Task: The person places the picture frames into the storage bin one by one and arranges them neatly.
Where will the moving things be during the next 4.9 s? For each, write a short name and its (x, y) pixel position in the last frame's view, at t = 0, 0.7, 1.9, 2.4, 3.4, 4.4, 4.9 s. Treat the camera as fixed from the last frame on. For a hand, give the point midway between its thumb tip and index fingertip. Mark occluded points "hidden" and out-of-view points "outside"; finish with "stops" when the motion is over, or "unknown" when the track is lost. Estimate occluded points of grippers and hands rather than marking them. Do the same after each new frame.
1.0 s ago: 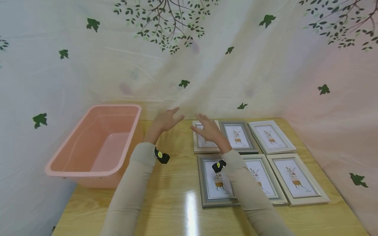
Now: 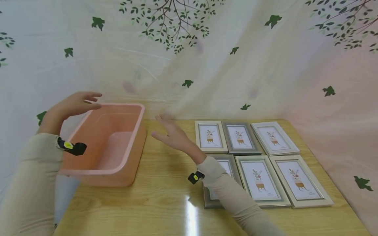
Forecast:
pink plastic storage bin: (105, 143) (105, 143) (133, 139) (155, 137) (170, 137) stops
left hand: (103, 101) (81, 125) (110, 126) (130, 123) (144, 119) stops
right hand: (154, 124) (135, 137) (161, 131) (183, 128) (198, 129) (198, 130) (230, 114)

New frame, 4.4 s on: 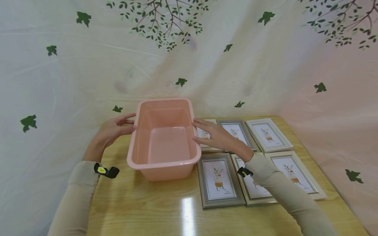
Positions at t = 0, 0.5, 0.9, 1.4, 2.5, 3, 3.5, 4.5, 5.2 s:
white picture frame: (268, 135) (268, 135) (268, 135) (268, 135) (268, 135) (269, 133) (270, 132) (271, 128) (271, 125)
right hand: (193, 129) (225, 112) (259, 108) (280, 117) (276, 130) (276, 132) (278, 130) (278, 121) (279, 114)

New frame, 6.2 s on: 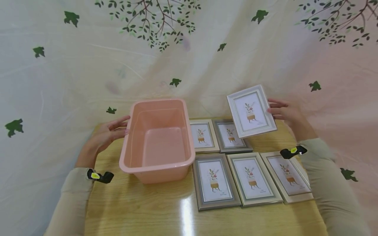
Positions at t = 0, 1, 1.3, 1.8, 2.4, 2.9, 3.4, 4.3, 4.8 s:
white picture frame: (251, 111) (216, 95) (204, 92) (196, 89) (179, 84) (170, 91) (163, 98) (160, 106) (159, 107)
right hand: (267, 102) (235, 91) (223, 87) (216, 81) (200, 78) (188, 84) (178, 90) (172, 96) (170, 100)

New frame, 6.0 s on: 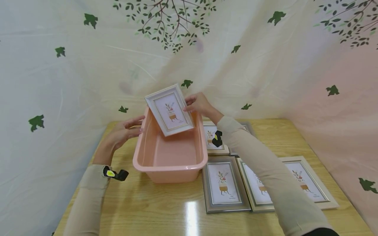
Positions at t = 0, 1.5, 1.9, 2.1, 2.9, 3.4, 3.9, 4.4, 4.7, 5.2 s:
right hand: (184, 106) (188, 101) (189, 101) (188, 101) (188, 100) (188, 99) (207, 101) (240, 115) (251, 123) (252, 130)

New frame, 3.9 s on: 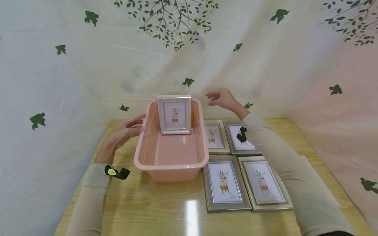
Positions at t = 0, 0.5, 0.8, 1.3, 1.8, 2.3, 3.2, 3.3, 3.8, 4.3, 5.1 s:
gray picture frame: (242, 137) (242, 137) (242, 137) (242, 137) (244, 138) (244, 137) (245, 134) (245, 133) (245, 131) (246, 129) (249, 123)
right hand: (208, 99) (241, 114) (252, 122) (253, 129) (251, 130) (252, 130) (255, 122) (255, 121) (258, 118) (261, 118) (266, 111)

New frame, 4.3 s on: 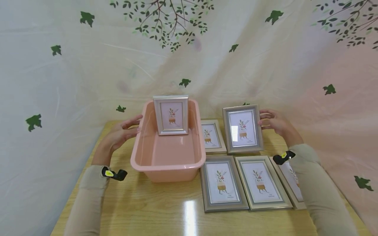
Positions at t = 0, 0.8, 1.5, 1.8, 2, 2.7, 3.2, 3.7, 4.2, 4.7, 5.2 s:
gray picture frame: (243, 129) (245, 122) (233, 103) (221, 96) (217, 95) (183, 89) (172, 100) (174, 106) (171, 115) (169, 121) (170, 121)
right hand: (258, 118) (262, 111) (252, 93) (243, 86) (237, 81) (206, 76) (193, 88) (192, 96) (187, 105) (182, 112) (182, 113)

